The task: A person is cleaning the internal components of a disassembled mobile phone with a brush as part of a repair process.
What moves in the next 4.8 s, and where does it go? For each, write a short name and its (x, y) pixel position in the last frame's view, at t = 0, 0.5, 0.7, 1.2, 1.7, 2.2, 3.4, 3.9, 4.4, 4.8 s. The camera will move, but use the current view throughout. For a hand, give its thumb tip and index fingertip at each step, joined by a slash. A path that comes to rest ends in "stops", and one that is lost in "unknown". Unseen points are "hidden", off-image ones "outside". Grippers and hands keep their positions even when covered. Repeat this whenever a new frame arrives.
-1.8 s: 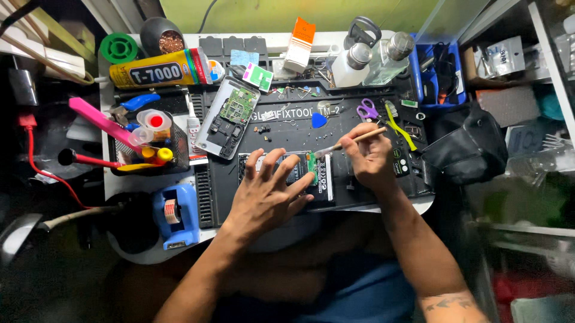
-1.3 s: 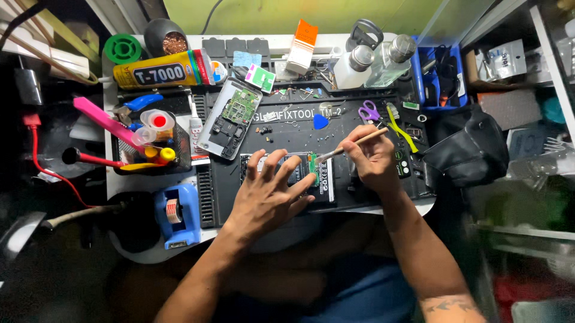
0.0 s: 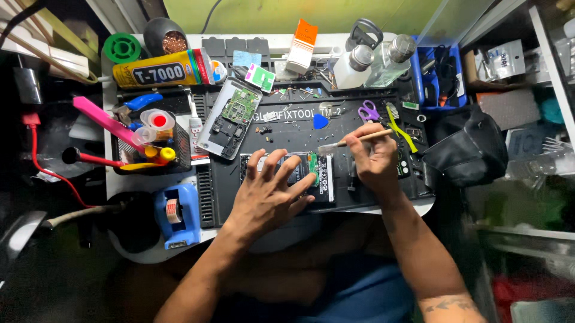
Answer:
small wooden-handled brush: (355, 140) (355, 143) (355, 144) (352, 148) (354, 146) (356, 147) (346, 160) stops
left hand: (307, 197)/(312, 176) (307, 197)/(314, 178) (308, 199)/(314, 178) (309, 198)/(314, 178) (309, 197)/(314, 178) (311, 197)/(313, 179) (305, 196)/(314, 174) (299, 188)/(313, 173) stops
right hand: (351, 137)/(355, 141) (349, 137)/(352, 141) (349, 138)/(352, 142) (343, 145)/(348, 148) (347, 143)/(352, 145) (348, 142)/(352, 147) (336, 160)/(340, 160) (337, 160)/(342, 162) stops

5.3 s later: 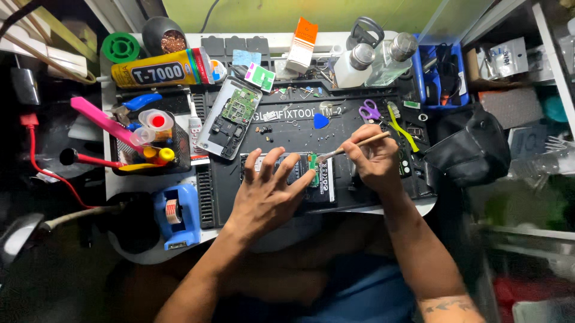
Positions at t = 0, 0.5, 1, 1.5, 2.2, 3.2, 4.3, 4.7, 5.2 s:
small wooden-handled brush: (353, 146) (366, 136) (371, 135) stops
opened phone chassis with battery and green board: (281, 172) (281, 172) (281, 171) (280, 170) (283, 174) (288, 178) (289, 175) (289, 173) (293, 170)
left hand: (297, 187)/(312, 175) (297, 186)/(312, 174) (296, 186)/(311, 174) (304, 189)/(304, 169) (273, 200)/(299, 160) (274, 200)/(303, 167) (312, 174)/(265, 135) (317, 168)/(272, 123) (322, 166)/(280, 122)
right hand: (346, 142)/(350, 144) (357, 130)/(362, 135) (364, 126)/(367, 133) (373, 125)/(374, 130) (369, 125)/(369, 131) stops

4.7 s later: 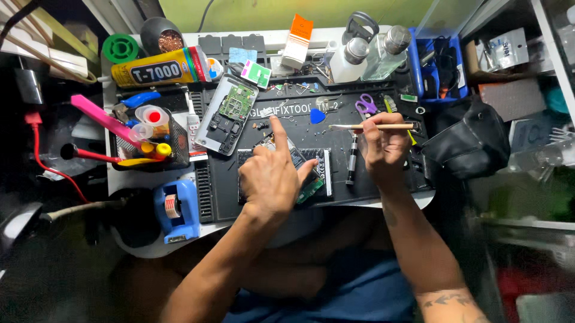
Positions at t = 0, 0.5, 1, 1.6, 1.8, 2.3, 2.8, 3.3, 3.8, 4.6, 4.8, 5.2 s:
small wooden-handled brush: (371, 127) (371, 127) (372, 126) (372, 126) (373, 126) (387, 118) (386, 114) (367, 123) (359, 128) stops
opened phone chassis with battery and green board: (288, 169) (291, 165) (293, 163) (280, 167) (280, 167) (284, 170) (282, 170) (283, 173) (280, 172) (277, 171) (270, 172) (270, 176)
left hand: (316, 163)/(271, 119) (321, 161)/(278, 118) (279, 187)/(311, 149) (277, 190)/(282, 141) (281, 190)/(283, 141) (292, 192)/(291, 152) (291, 189)/(290, 157) (291, 191)/(289, 158) (284, 179)/(282, 162) (283, 178)/(265, 189) (280, 182)/(260, 195) (278, 185)/(264, 192)
right hand: (365, 121)/(367, 124) (365, 121)/(366, 124) (365, 120)/(366, 126) (365, 120)/(366, 125) (367, 120)/(367, 125) (389, 112)/(391, 114) (382, 115)/(386, 112) (371, 132)/(366, 130) (384, 124)/(381, 123) (378, 116)/(378, 125) (339, 113)/(341, 105) (221, 128)/(222, 133)

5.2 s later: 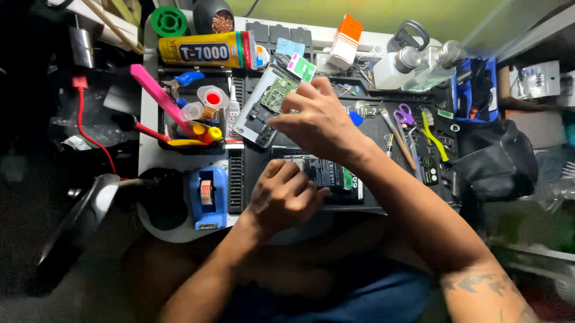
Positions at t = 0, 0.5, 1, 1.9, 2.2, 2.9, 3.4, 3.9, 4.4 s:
small black plastic phone cover piece: (266, 133) (320, 128) (379, 122) (373, 168) (346, 182) (338, 193) (356, 181) (346, 179) (346, 178)
left hand: (326, 184)/(309, 190) (325, 185)/(312, 187) (335, 188)/(326, 171) (354, 182)/(354, 178) (353, 179)/(355, 181) (344, 188)/(349, 193) (338, 180)/(338, 165) (335, 179)/(332, 167) (338, 183)/(335, 168)
right hand: (276, 119)/(277, 125) (270, 123)/(274, 129) (387, 126)/(385, 117) (384, 174)/(397, 171) (360, 191)/(360, 196) (339, 212)/(346, 203) (356, 194)/(362, 171) (348, 194)/(351, 171) (348, 195)/(348, 171)

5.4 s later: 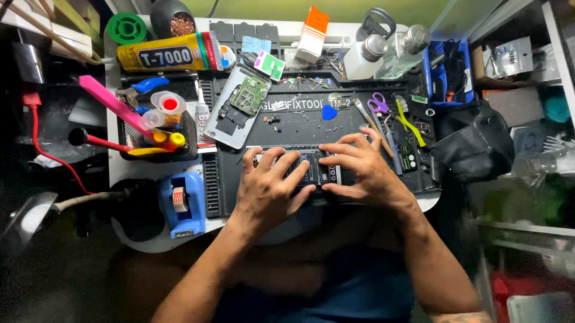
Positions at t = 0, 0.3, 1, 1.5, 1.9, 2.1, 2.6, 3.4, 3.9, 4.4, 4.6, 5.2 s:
left hand: (310, 186)/(307, 163) (309, 186)/(307, 163) (308, 186)/(307, 164) (310, 186)/(307, 165) (308, 184)/(306, 163) (308, 185)/(306, 164) (306, 184)/(310, 166) (310, 183)/(311, 166) (309, 185)/(313, 146) (308, 189)/(315, 154) (306, 190)/(317, 158) (318, 182)/(320, 156)
right hand: (321, 187)/(321, 164) (319, 188)/(321, 164) (320, 188)/(321, 166) (321, 187)/(321, 165) (320, 187)/(319, 166) (321, 188)/(317, 165) (318, 184)/(318, 167) (321, 185)/(324, 182) (324, 188)/(322, 184) (323, 164)/(326, 149) (327, 164)/(329, 155) (330, 168)/(328, 162)

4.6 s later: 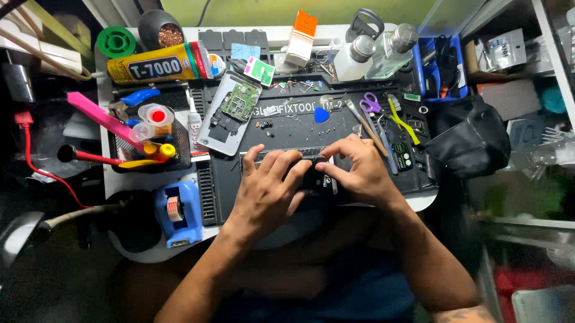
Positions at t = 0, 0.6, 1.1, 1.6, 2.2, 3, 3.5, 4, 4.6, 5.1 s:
small black plastic phone cover piece: (320, 177) (322, 176) (323, 175) (316, 166) (313, 166) (314, 170) (312, 169) (312, 169) (312, 169) hidden
left hand: (300, 193)/(309, 161) (311, 185)/(311, 159) (307, 180)/(311, 169) (297, 169)/(304, 163) (297, 168)/(302, 165) (296, 175)/(303, 169) (294, 177)/(301, 169) (308, 192)/(310, 168) (318, 193)/(311, 164) (318, 192)/(310, 173)
right hand: (320, 167)/(321, 157) (322, 170)/(320, 164) (321, 159)/(321, 149) (319, 172)/(313, 167) (315, 175)/(309, 177) (319, 160)/(314, 162) (338, 160)/(344, 153) (360, 153)/(361, 150) (369, 153)/(371, 148) (315, 173)/(309, 157)

